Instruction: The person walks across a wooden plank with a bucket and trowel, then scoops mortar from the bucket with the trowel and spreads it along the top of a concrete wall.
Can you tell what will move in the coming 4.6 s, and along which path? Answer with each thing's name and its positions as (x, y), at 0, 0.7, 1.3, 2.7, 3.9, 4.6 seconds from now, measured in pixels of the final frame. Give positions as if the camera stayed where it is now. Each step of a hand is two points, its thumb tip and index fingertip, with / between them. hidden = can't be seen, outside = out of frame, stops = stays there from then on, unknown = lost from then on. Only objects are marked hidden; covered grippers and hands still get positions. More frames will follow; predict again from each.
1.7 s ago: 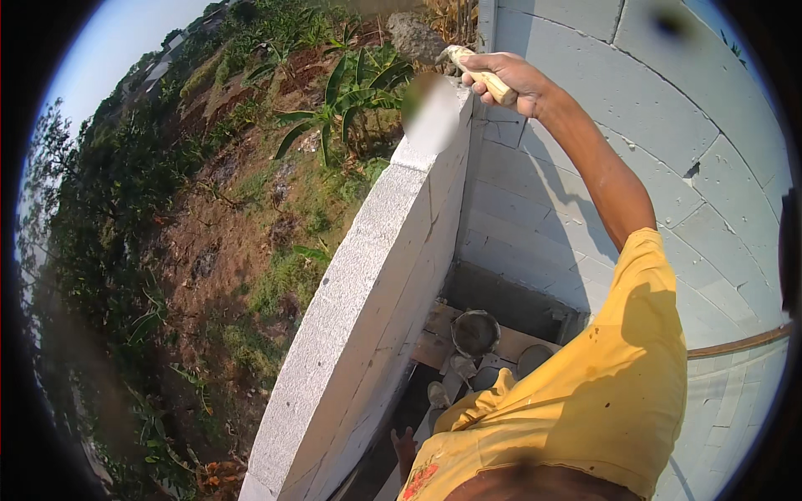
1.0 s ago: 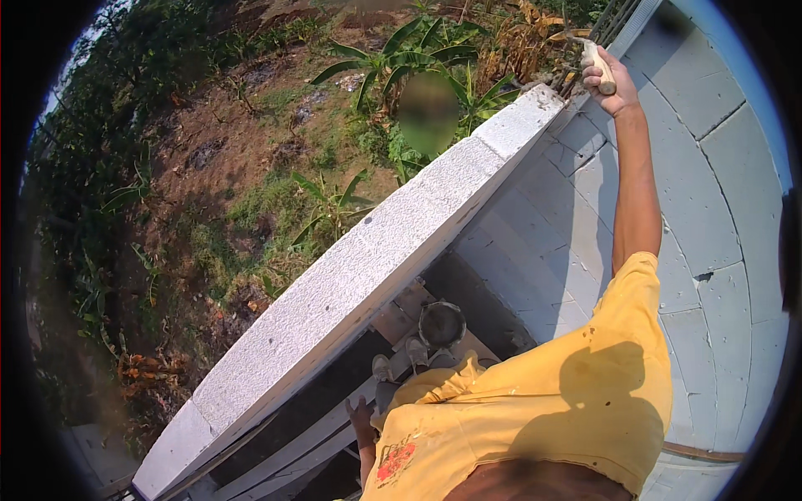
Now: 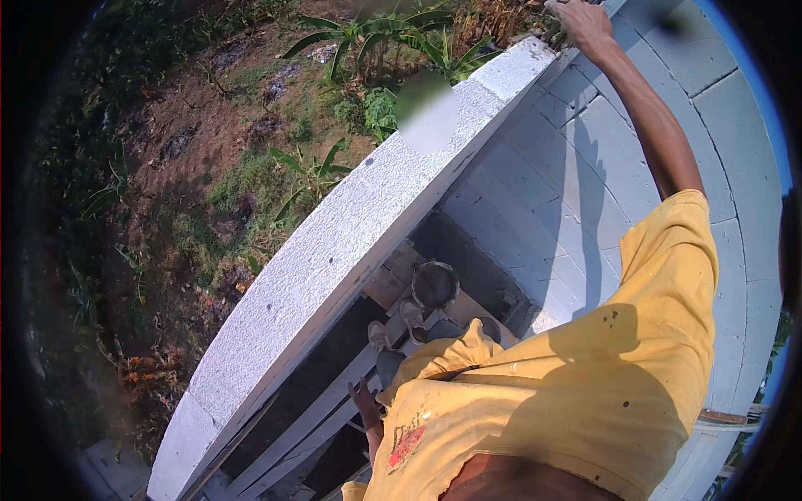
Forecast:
wooden-handled trowel: (544, 5) (493, 312) (429, 291) (425, 305) (583, 228) (541, 10)
left hand: (363, 379)/(350, 381) (371, 390)/(355, 387) (373, 374)/(362, 371) (363, 365)/(352, 363) (359, 349)/(344, 340) (363, 374)/(349, 373)
right hand: (557, 9)/outside (492, 312)/(496, 302) (435, 301)/(436, 296) (430, 310)/(433, 309) (598, 265)/(593, 248) (562, 15)/(550, 20)

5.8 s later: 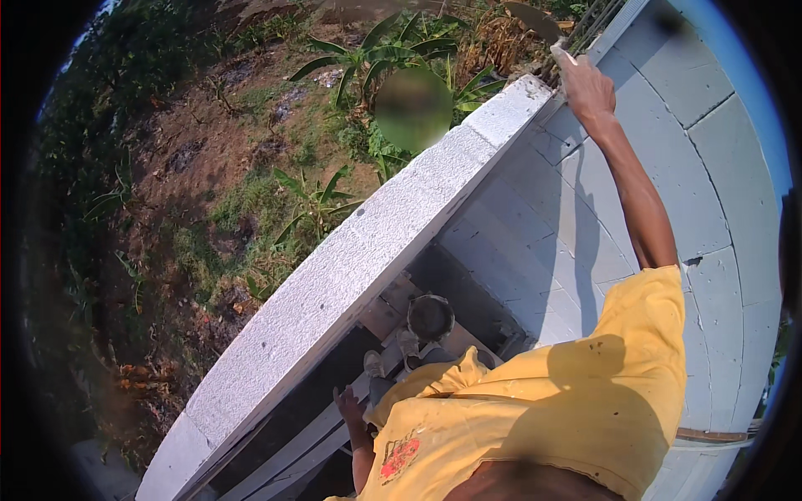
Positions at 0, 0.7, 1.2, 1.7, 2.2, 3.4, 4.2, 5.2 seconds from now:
wooden-handled trowel: (549, 35) (528, 26) (528, 23) (567, 28) (543, 35) (432, 311) (440, 339) (445, 338)
left hand: (355, 392)/(340, 386) (356, 402)/(348, 402) (351, 404)/(341, 403) (379, 399)/(370, 394) (365, 398)/(356, 397) (390, 296)/(390, 303) (428, 305)/(425, 317) (370, 326)/(362, 335)
right hand: (571, 76)/(555, 56) (556, 46)/(553, 44) (550, 23)/(555, 27) (571, 15)/(574, 8) (573, 24)/(577, 9) (434, 320)/(435, 318) (440, 347)/(445, 346) (446, 352)/(450, 351)

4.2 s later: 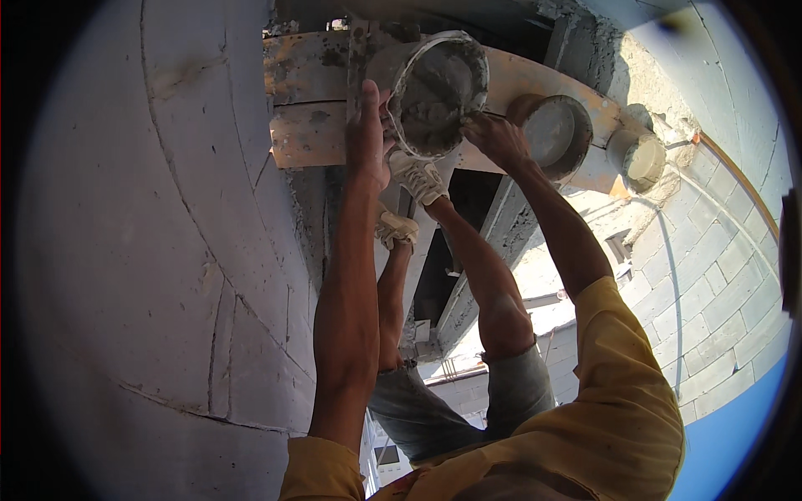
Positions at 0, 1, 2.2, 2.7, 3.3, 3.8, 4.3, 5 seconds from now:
wooden-handled trowel: (454, 110) (478, 160) hidden hidden hidden hidden hidden hidden
large black mortar bucket: (434, 95) (396, 93) stops
left hand: (365, 84)/(386, 96) (290, 246)/(303, 238) (375, 436)/(373, 402) (368, 464)/(366, 418) (375, 456)/(374, 410) (398, 427)/(393, 388) (369, 457)/(368, 429) (371, 445)/(359, 418)
right hand: (466, 132)/(474, 115) (502, 212)/(506, 183) unknown

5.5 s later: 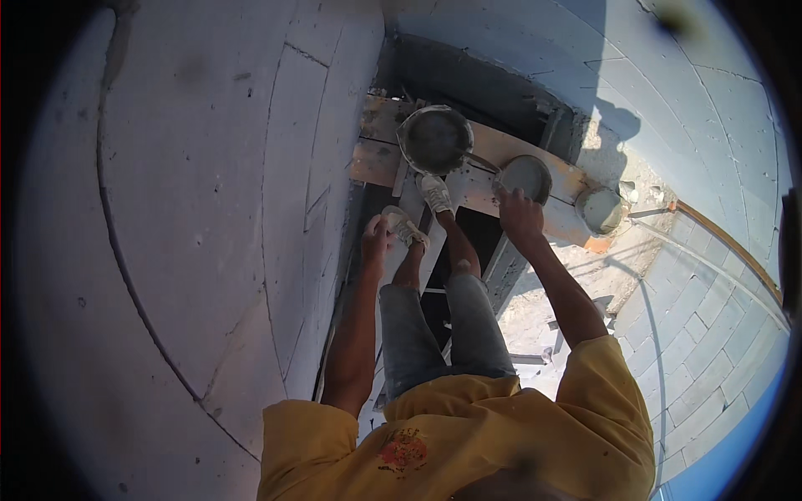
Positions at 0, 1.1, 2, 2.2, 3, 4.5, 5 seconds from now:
wooden-handled trowel: (490, 173) (472, 137) (450, 159) (460, 162) hidden hidden hidden
left hand: (384, 215)/(381, 217) (416, 141)/(416, 148) (387, 139)/(396, 144) (369, 185)/(373, 191) (346, 311)/(363, 291) (380, 329)/(391, 301) (375, 347)/(387, 317)
right hand: (504, 205)/(504, 185) (478, 147)/(480, 137) (463, 182)/(465, 174) (473, 189)/(474, 179) unknown

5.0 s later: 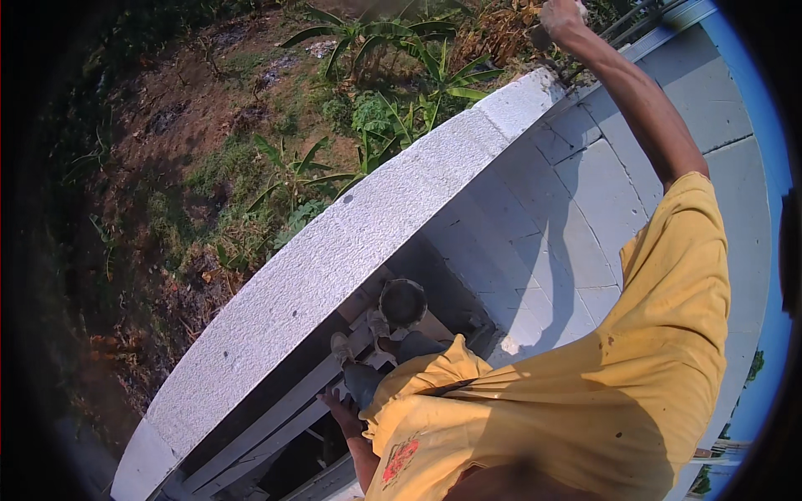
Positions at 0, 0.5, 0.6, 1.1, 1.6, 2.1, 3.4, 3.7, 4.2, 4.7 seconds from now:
wooden-handled trowel: (549, 30) (564, 12) (542, 29) (555, 40) (557, 61) (596, 104) (420, 351) (417, 343) (429, 346) (395, 334)
large black mortar bucket: (402, 301) (402, 301) (402, 301) (402, 301) (402, 301) (402, 301) (403, 302) (391, 304) (393, 335) (404, 322)
left hand: (320, 402)/(328, 393) (322, 399)/(326, 390) (320, 395)/(325, 385) (307, 401)/(313, 389) (276, 406)/(283, 397) (289, 344)/(291, 340) (382, 317)/(378, 317) (368, 328)/(362, 326) (345, 356)/(333, 352) (362, 344)/(349, 330)
right hand: (586, 61)/(589, 61) (603, 53)/(603, 52) (577, 34)/(577, 33) (565, 53)/(562, 49) (560, 89)/(558, 66) (572, 166)/(588, 145) (403, 363)/(409, 364) (412, 364)/(422, 356) (438, 354)/(437, 345) (420, 353)/(418, 336)

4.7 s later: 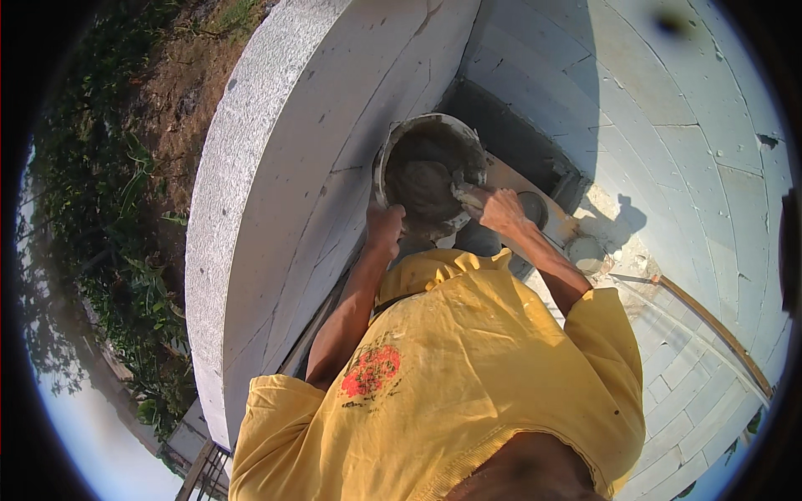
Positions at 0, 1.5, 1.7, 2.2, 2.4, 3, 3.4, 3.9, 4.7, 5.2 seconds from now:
wooden-handled trowel: (446, 190) hidden hidden hidden (575, 1) (537, 146) (485, 177) (499, 163) hidden hidden
large black mortar bucket: (431, 174) (447, 148) (439, 157) (443, 153) (453, 142) (484, 127) (485, 139) (472, 131) (448, 140) (449, 142)
left hand: (402, 207)/(390, 194) (429, 193)/(429, 186) (425, 202)/(422, 195) (433, 198)/(430, 187) (436, 189)/(436, 183) (442, 168)/(442, 171) (444, 175)/(442, 177) (447, 178)/(445, 173) (433, 186)/(431, 183) (437, 190)/(431, 184)

